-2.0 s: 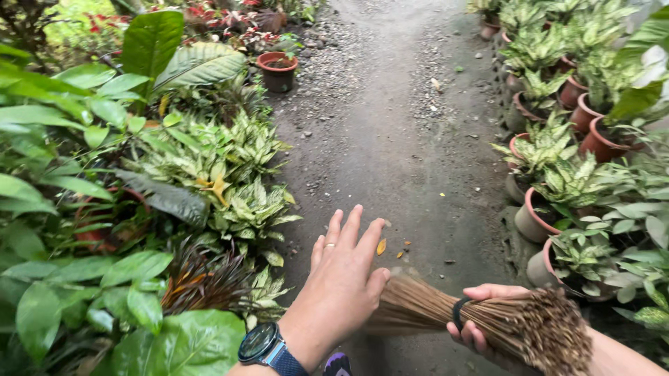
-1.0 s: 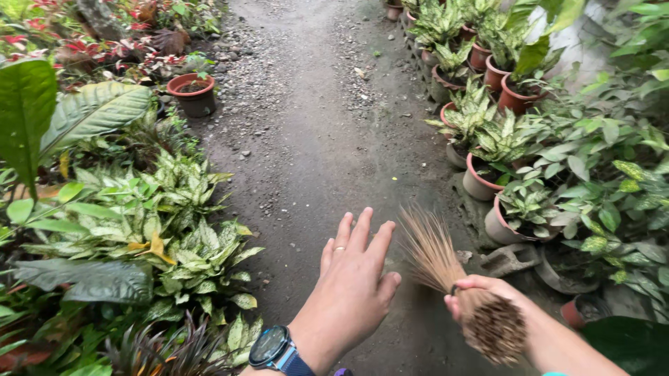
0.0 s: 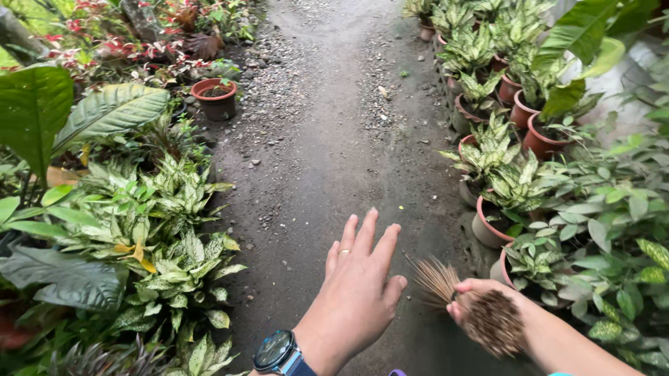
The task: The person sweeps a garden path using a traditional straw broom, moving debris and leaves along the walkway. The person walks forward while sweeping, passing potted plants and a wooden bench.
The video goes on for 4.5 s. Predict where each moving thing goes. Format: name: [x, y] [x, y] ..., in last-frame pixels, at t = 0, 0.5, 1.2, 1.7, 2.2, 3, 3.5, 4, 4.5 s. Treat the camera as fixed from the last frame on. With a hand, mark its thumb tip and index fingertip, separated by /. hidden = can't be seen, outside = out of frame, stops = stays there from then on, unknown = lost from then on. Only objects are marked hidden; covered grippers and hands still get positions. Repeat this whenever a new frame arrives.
straw broom: [470, 305] [464, 275] [427, 266] [451, 255] [380, 222] [334, 197] [316, 165] [353, 149] [358, 139]
left hand: [400, 284]/[392, 223] [415, 260]/[399, 207] [391, 255]/[367, 209] [364, 223]/[345, 181] [313, 196]/[295, 157] [278, 180]/[249, 152] [286, 159]/[253, 136] [296, 130]/[268, 106] [300, 120]/[274, 97]
right hand: [469, 291]/[460, 302] [453, 273]/[448, 284] [433, 284]/[437, 283] [457, 247]/[460, 263] [394, 224]/[393, 238] [329, 190]/[328, 203] [317, 176]/[322, 181] [358, 150]/[359, 158] [354, 132]/[354, 136]

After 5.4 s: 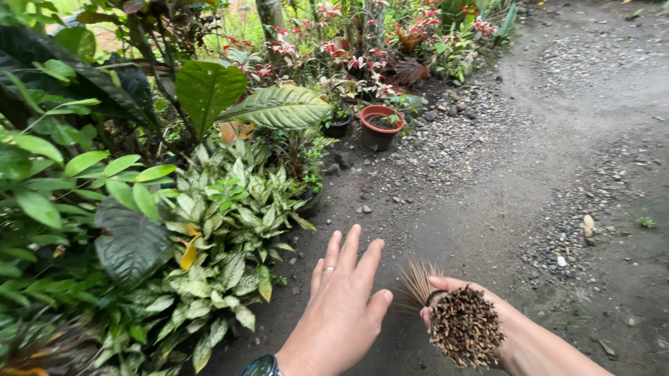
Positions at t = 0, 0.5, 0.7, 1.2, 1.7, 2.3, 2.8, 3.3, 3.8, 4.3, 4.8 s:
straw broom: [452, 315] [411, 246] [405, 227] [437, 259] [466, 297] outside outside outside [539, 337] [532, 304] [515, 278]
left hand: [383, 297]/[375, 237] [379, 208]/[378, 165] [374, 191]/[374, 153] [395, 191]/[407, 155] [429, 213]/[450, 178] [464, 284]/[501, 243] [473, 318]/[518, 280] [521, 273]/[566, 243] [543, 235]/[584, 208] [535, 212]/[571, 187] [526, 200]/[559, 176]
right hand: [433, 290]/[431, 306] [395, 222]/[381, 232] [400, 216]/[392, 224] [439, 251]/[421, 254] [481, 298]/[459, 302] [522, 375]/[493, 372] outside outside/[541, 364] [553, 324]/[529, 315] [536, 286]/[517, 287] [532, 262]/[518, 264]

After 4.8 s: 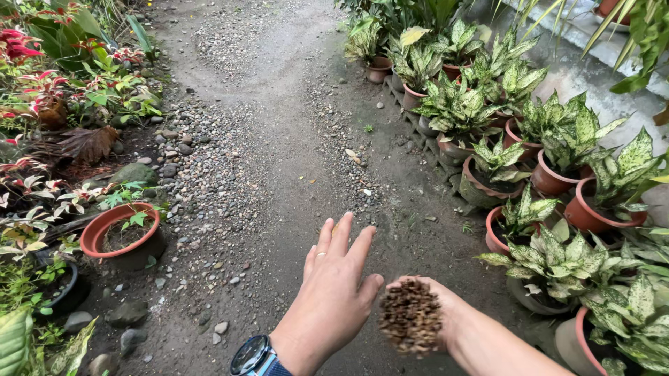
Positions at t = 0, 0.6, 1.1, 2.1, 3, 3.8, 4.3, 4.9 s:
straw broom: [411, 313] [440, 271] [453, 227] [423, 195] [418, 195] [385, 196] [379, 194] [336, 196]
left hand: [376, 280]/[367, 224] [371, 247]/[364, 194] [410, 193]/[395, 148] [402, 170]/[376, 134] [386, 185]/[355, 151] [363, 195]/[329, 162] [353, 195]/[317, 165] [293, 192]/[255, 161]
right hand: [402, 284]/[397, 296] [428, 258]/[425, 268] [470, 246]/[461, 250] [424, 196]/[421, 205] [424, 200]/[418, 208] [403, 209]/[399, 210] [378, 202]/[382, 207] [324, 203]/[331, 212]

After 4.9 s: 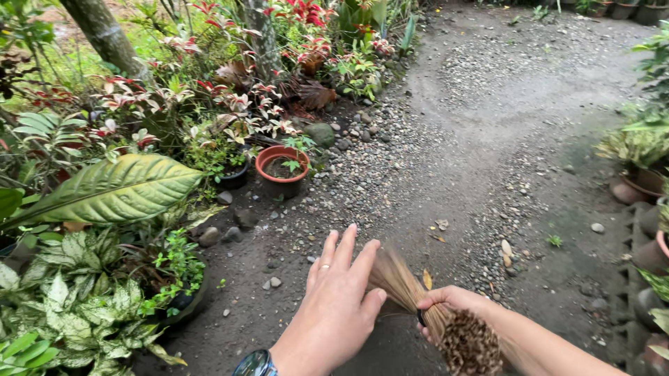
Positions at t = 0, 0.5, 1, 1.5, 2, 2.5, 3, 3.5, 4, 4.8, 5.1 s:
straw broom: [437, 313] [366, 278] [313, 256] [346, 223] [369, 182] [399, 175] [421, 181] [421, 193] [423, 181] [425, 209] [426, 220]
left hand: [377, 296]/[373, 238] [322, 249]/[314, 202] [283, 234]/[274, 193] [300, 213]/[292, 173] [322, 168]/[313, 137] [354, 137]/[347, 109] [368, 129]/[363, 104] [375, 130]/[380, 103] [385, 125]/[399, 98] [391, 144]/[414, 121] [393, 143]/[416, 122]
right hand: [419, 306]/[418, 320] [350, 265]/[345, 276] [312, 255]/[309, 265] [337, 210]/[335, 220] [357, 175]/[354, 185] [389, 167]/[382, 180] [412, 172]/[402, 186] [421, 184]/[408, 196] [429, 174]/[413, 177] [436, 201]/[419, 200] [432, 203]/[421, 206]

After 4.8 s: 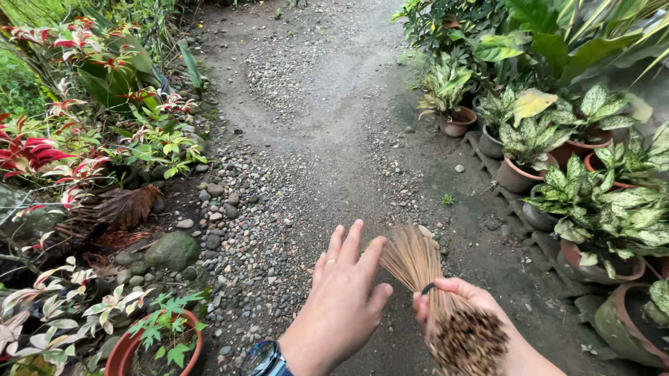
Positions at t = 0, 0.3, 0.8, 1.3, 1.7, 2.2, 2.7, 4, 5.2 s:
straw broom: [441, 303] [447, 311] [483, 290] [532, 254] [529, 239] [527, 225] [501, 213] [459, 159] [408, 178]
left hand: [386, 291]/[380, 235] [390, 290]/[385, 235] [426, 260]/[418, 208] [480, 219]/[467, 176] [498, 209]/[486, 167] [502, 189]/[491, 149] [488, 160]/[471, 126] [446, 139]/[405, 134] [398, 190]/[360, 173]
right hand: [441, 284]/[425, 296] [431, 283]/[426, 296] [485, 271]/[472, 286] [531, 244]/[516, 252] [523, 229]/[514, 245] [541, 241]/[520, 219] [489, 202]/[491, 211] [443, 149]/[442, 161] [410, 176]/[412, 187]

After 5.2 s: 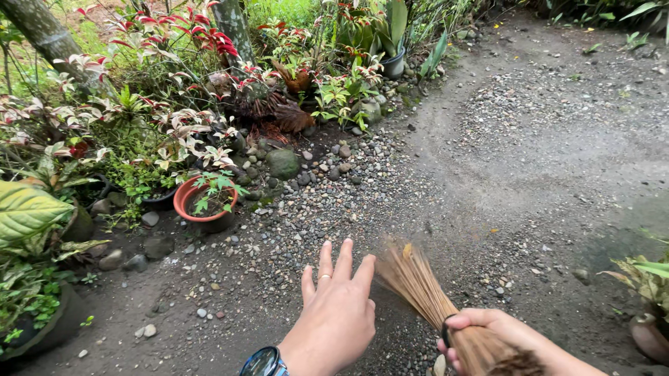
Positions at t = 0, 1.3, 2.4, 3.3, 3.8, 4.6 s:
straw broom: [450, 322] [352, 265] [363, 206] [352, 150] [349, 142] [266, 109]
left hand: [367, 305]/[368, 253] [296, 263]/[284, 217] [277, 196]/[268, 164] [298, 134]/[282, 113] [303, 120]/[288, 99] [235, 103]/[224, 82]
right hand: [453, 323]/[445, 334] [340, 243]/[338, 254] [360, 188]/[356, 201] [347, 132]/[346, 139] [343, 129]/[339, 139] [258, 101]/[257, 106]

